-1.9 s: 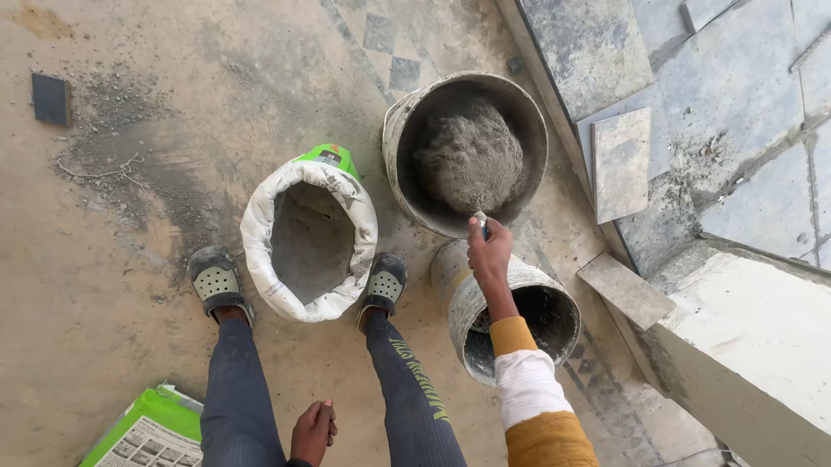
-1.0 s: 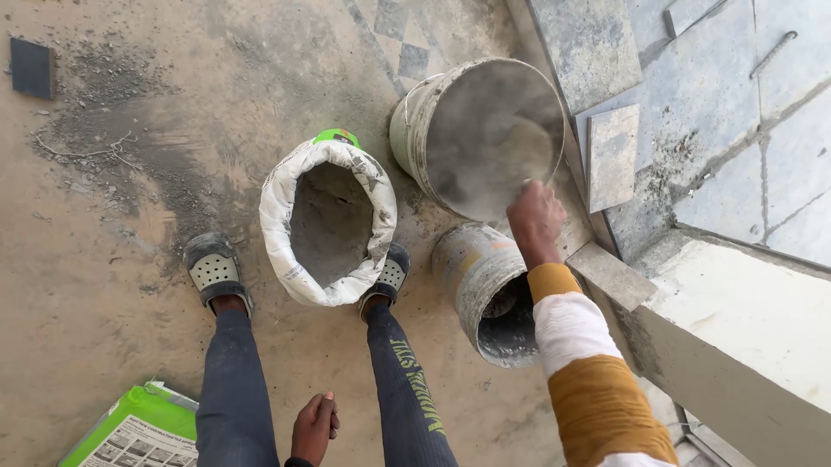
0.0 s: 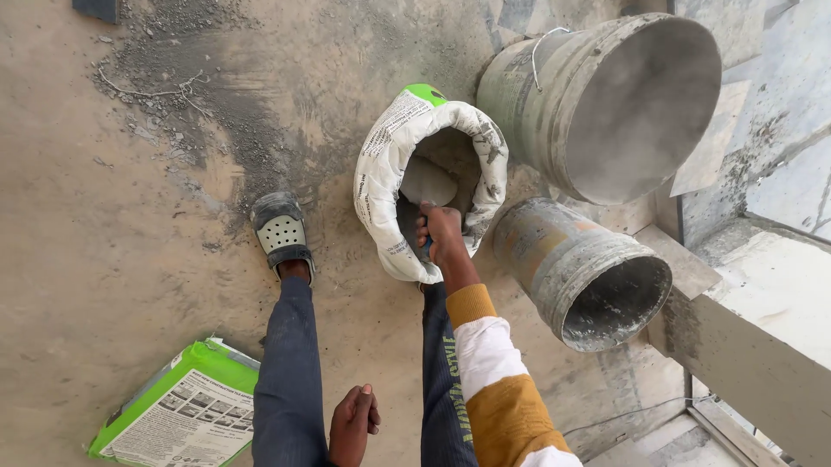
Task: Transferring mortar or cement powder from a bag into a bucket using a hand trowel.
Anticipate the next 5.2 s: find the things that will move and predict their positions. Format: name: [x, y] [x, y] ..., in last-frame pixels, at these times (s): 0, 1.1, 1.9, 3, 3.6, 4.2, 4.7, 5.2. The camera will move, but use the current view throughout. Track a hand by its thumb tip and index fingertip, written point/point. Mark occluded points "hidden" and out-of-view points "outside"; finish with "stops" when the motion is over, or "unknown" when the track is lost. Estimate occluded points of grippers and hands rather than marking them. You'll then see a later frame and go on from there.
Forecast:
metal hand trowel with blue handle: [430, 187] [445, 202] [630, 183] [668, 153] [480, 170] [441, 173] [436, 191] [442, 211]
left hand: [367, 385]/[374, 408] [359, 388]/[361, 406] [516, 408]/[494, 374] [527, 419]/[521, 404] [464, 399]/[456, 382] [451, 392]/[453, 381] [445, 395]/[455, 388] [445, 385]/[453, 379]
right hand: [423, 203]/[424, 213] [437, 245]/[435, 253] [605, 232]/[598, 243] [648, 195]/[651, 203] [504, 206]/[508, 206] [464, 194]/[467, 196] [458, 206]/[465, 204] [471, 218]/[480, 206]

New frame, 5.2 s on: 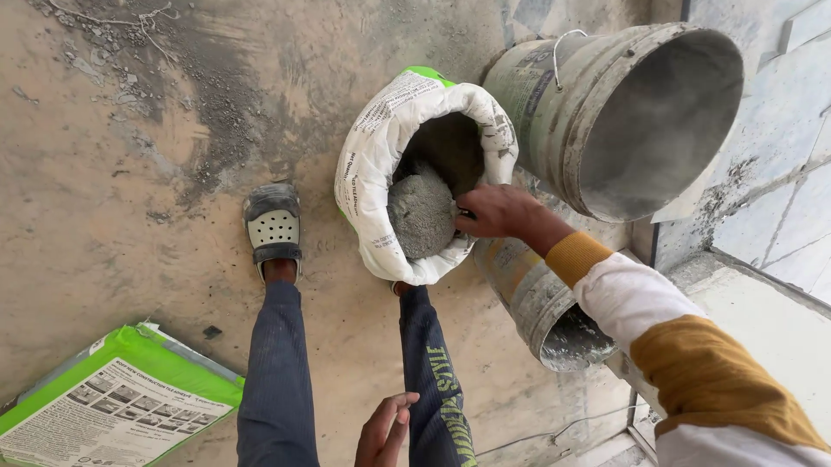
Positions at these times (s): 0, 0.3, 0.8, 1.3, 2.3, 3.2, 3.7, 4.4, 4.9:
metal hand trowel with blue handle: [426, 215] [438, 215] [545, 249] [638, 188] [560, 221] [416, 190] [423, 184] [441, 209] [466, 259]
left hand: [404, 411]/[413, 402] [410, 410]/[413, 406] [402, 399]/[401, 398] [411, 408]/[411, 408] [397, 406]/[400, 412] [368, 428]/[380, 430] unknown
right hand: [458, 227]/[468, 215] [481, 236]/[487, 229] [608, 284]/[599, 282] [610, 235]/[599, 245] [553, 286]/[556, 293] [414, 208]/[412, 220] [415, 191]/[412, 202] [425, 257]/[421, 262] [459, 322]/[457, 327]

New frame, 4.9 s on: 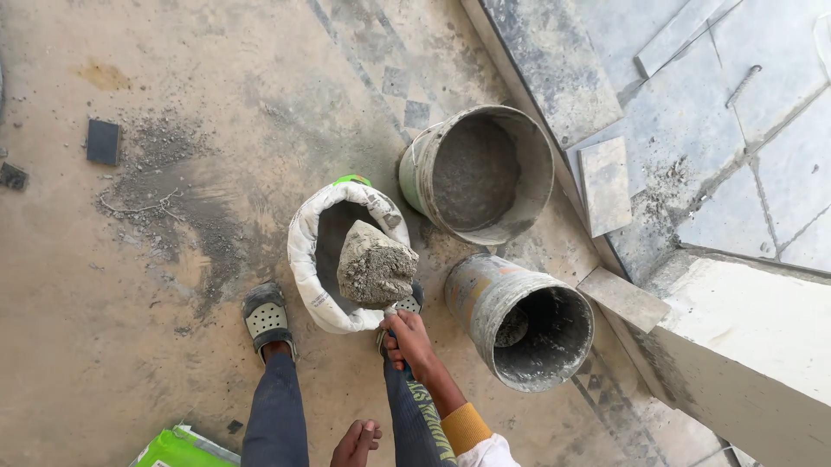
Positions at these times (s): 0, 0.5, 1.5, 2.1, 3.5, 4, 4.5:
metal hand trowel with blue handle: [379, 271] [490, 200] [513, 188] [373, 229] [361, 225] [361, 257] [360, 259]
left hand: [370, 422]/[379, 426] [389, 436]/[394, 444] [393, 434]/[394, 444] [387, 431]/[393, 439] [400, 446]/[422, 450] [404, 446]/[422, 447] [370, 426]/[390, 433]
right hand: [386, 323]/[388, 328] [475, 241]/[481, 252] [505, 223]/[509, 227] [414, 250]/[419, 251] [376, 232]/[384, 233] [371, 261]/[382, 257] [390, 258]/[407, 255]

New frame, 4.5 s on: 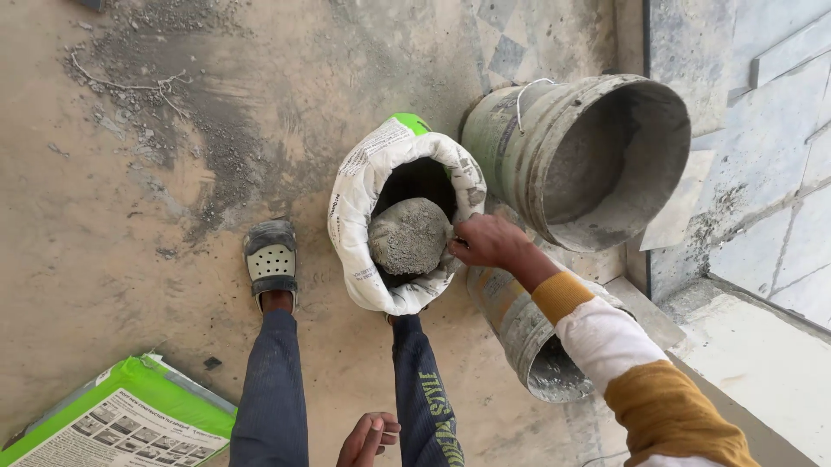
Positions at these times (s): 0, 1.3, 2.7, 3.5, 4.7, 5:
metal hand trowel with blue handle: [413, 236] [597, 207] [412, 205] [415, 218] [406, 252] [410, 248]
left hand: [376, 416]/[392, 423] [380, 417]/[382, 425] [373, 406]/[393, 408] [390, 424]/[411, 426] [383, 428]/[402, 433] [374, 418]/[392, 423]
right hand: [452, 247]/[470, 247] [585, 244]/[572, 264] [440, 213]/[445, 218] [439, 235]/[445, 225] [434, 250]/[448, 242] [447, 250]/[468, 249]

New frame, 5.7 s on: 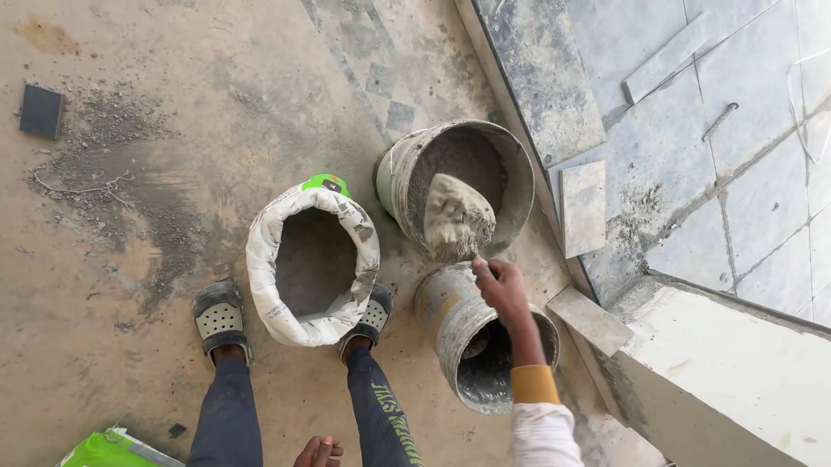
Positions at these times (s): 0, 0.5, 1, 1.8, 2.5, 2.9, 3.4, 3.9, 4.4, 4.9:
metal hand trowel with blue handle: [461, 223] [476, 199] [483, 206] [314, 222] [319, 253] [323, 272] [323, 263] [405, 250] [462, 198] [455, 200]
left hand: [331, 433]/[337, 439] [340, 444]/[344, 450] [336, 435]/[346, 442] [309, 443]/[331, 446] outside outside [316, 436]/[336, 439] [319, 442]/[328, 444] [331, 449]/[336, 456] [331, 451]/[337, 457]
right hand: [474, 260]/[476, 280] [470, 227]/[465, 248] [489, 241]/[500, 252] [330, 232]/[334, 238] [348, 257]/[349, 255] [338, 267]/[347, 259] [356, 261]/[372, 259] [443, 273]/[459, 277] [460, 231]/[455, 252] [456, 228]/[457, 253]

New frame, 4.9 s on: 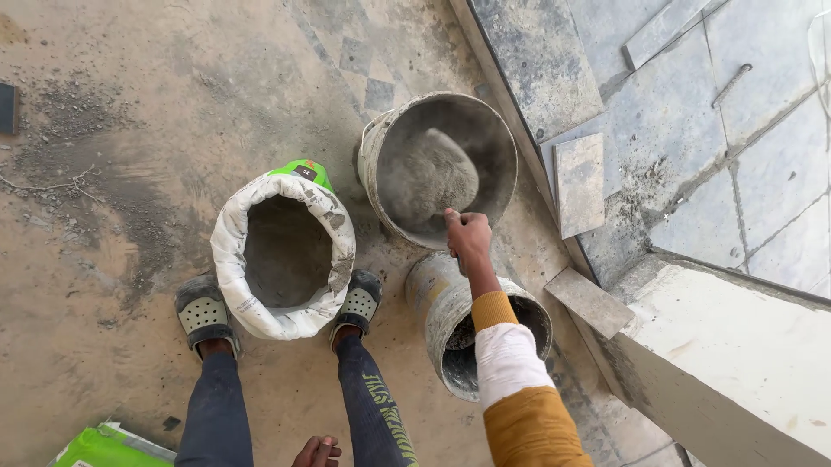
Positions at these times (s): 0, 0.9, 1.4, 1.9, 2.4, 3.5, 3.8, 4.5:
metal hand trowel with blue handle: [447, 178] [305, 205] [331, 200] [328, 216] [325, 239] [405, 228] [450, 192] [456, 188]
left hand: [329, 434]/[336, 439] [309, 413]/[327, 417] [318, 423]/[342, 426] [368, 439]/[386, 435] [336, 426]/[359, 425] unknown
right hand: [448, 207]/[449, 234] [345, 218]/[349, 223] [345, 214]/[350, 216] [346, 229]/[349, 229] [333, 246]/[338, 239] [431, 264]/[447, 271] [448, 229]/[447, 250] [442, 217]/[447, 240]

